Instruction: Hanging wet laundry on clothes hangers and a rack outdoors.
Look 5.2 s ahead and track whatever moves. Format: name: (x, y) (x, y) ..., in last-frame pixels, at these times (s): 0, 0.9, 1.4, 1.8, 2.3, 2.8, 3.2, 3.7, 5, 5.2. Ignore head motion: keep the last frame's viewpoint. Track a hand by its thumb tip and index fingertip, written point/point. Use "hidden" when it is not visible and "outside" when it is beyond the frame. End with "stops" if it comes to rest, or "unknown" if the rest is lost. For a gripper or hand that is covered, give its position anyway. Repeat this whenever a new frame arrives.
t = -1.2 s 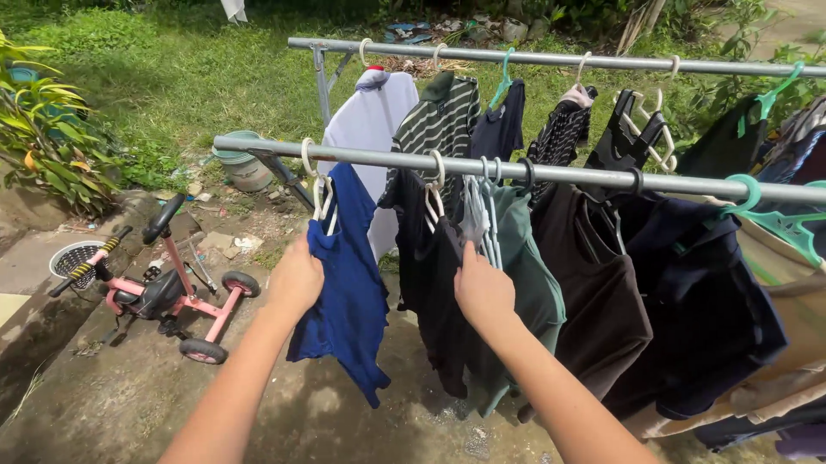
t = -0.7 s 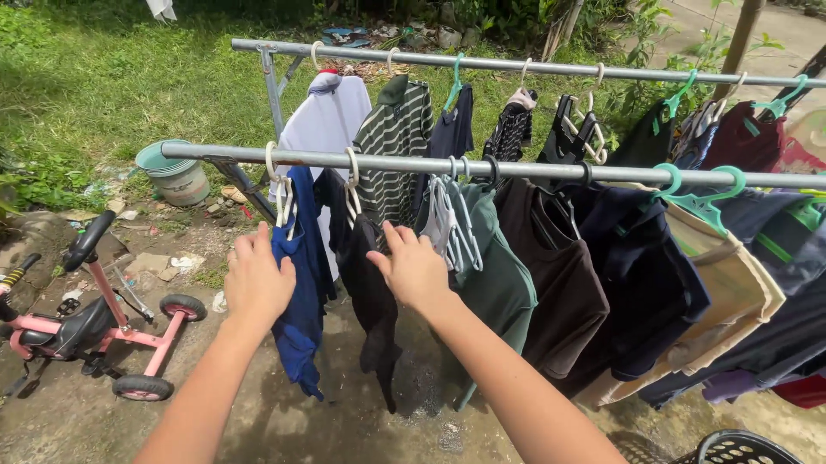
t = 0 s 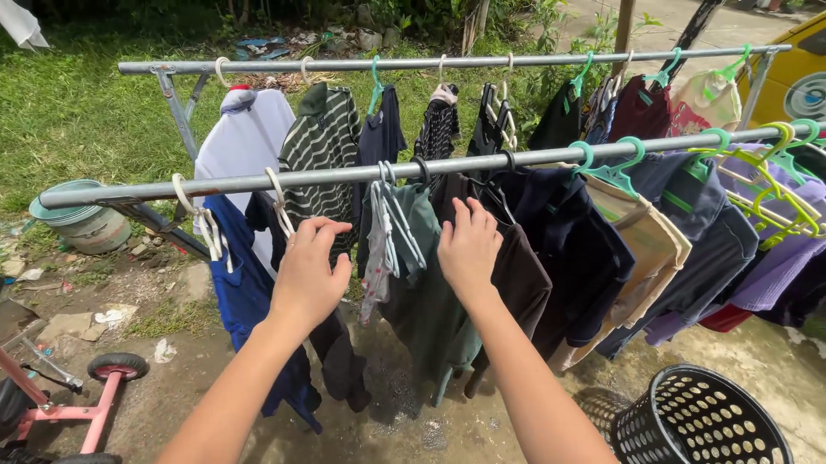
pale blue hangers with floral cloth: (388, 238) (365, 241) (349, 239) stops
sage green shirt on hanger: (419, 303) (417, 294) (358, 275) stops
brown shirt on hanger: (510, 281) (470, 261) stops
navy shirt on teal hanger: (578, 258) (526, 261) (404, 227) stops
beige shirt on teal hanger: (641, 258) (617, 246) (572, 245) stops
gray-blue shirt on green hanger: (697, 245) (697, 245) (697, 245) (643, 232) (616, 239) stops
lime clip hanger bunch with dark garment: (768, 193) (768, 193) (768, 193) (768, 193) (739, 159) outside (817, 147) (778, 125) (738, 165) (728, 177)
lavender top on green hanger: (781, 245) (781, 245) (781, 245) (781, 245) (781, 245) (751, 220) (762, 203) (670, 187) (703, 126) (703, 126)
empty white hanger: hidden (798, 167) (798, 167) (798, 167) (798, 167) (798, 167) (798, 167) (798, 167) (798, 167) (767, 154)
black shorts on green hanger: hidden (815, 229) (815, 229) (815, 229) (815, 229) (815, 229) (815, 229) (815, 229) (815, 229) (804, 200)
left hand: (343, 259)/(345, 229) (437, 245)/(400, 215) (490, 223)/(475, 189) (586, 234)/(596, 218) (681, 210)/(696, 203) (768, 121)/(791, 91) (739, 123)/(765, 101) (716, 113)/(734, 95) (739, 131)/(722, 115) (737, 129)/(722, 118)
right hand: (446, 227)/(458, 199) (566, 209)/(591, 180) (613, 196)/(614, 188) (674, 189)/(684, 183) (765, 171)/(766, 165) (746, 166)/(754, 147) (799, 168)/(791, 171) (679, 133)/(680, 135) (723, 153)/(721, 153) outside

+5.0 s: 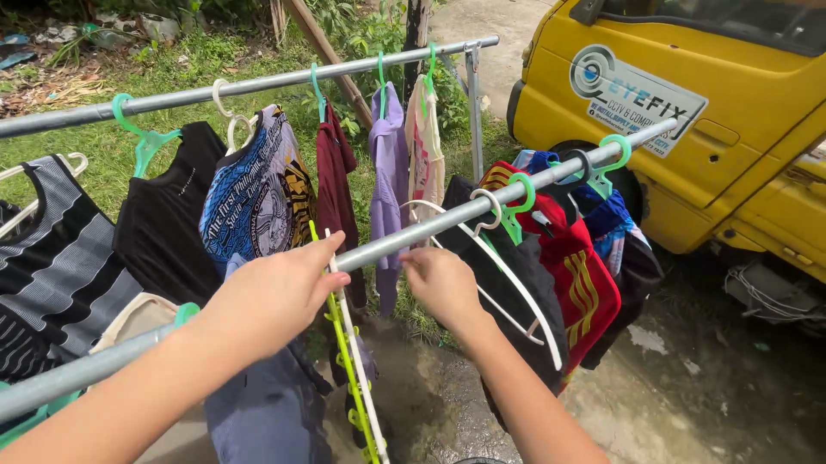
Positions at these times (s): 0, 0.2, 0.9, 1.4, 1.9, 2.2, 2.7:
lime clip hanger bunch with dark garment: (351, 354) (357, 358) (361, 349) (357, 355) (377, 362) stops
empty white hanger: (497, 273) (464, 261) (485, 309) stops
black shorts on green hanger: (510, 309) (519, 357) (489, 352) stops
red garment with yellow stripes: (574, 284) (574, 284) (554, 300) (534, 275) (540, 298) stops
left hand: (347, 281)/(337, 238) (351, 272)/(341, 240) (364, 267)/(354, 225) (360, 265)/(341, 203) outside outside outside
right hand: (407, 265)/(410, 260) (521, 251)/(526, 231) (588, 240)/(611, 218) (544, 272)/(557, 240) (575, 424)/(580, 403) outside/(539, 462) outside

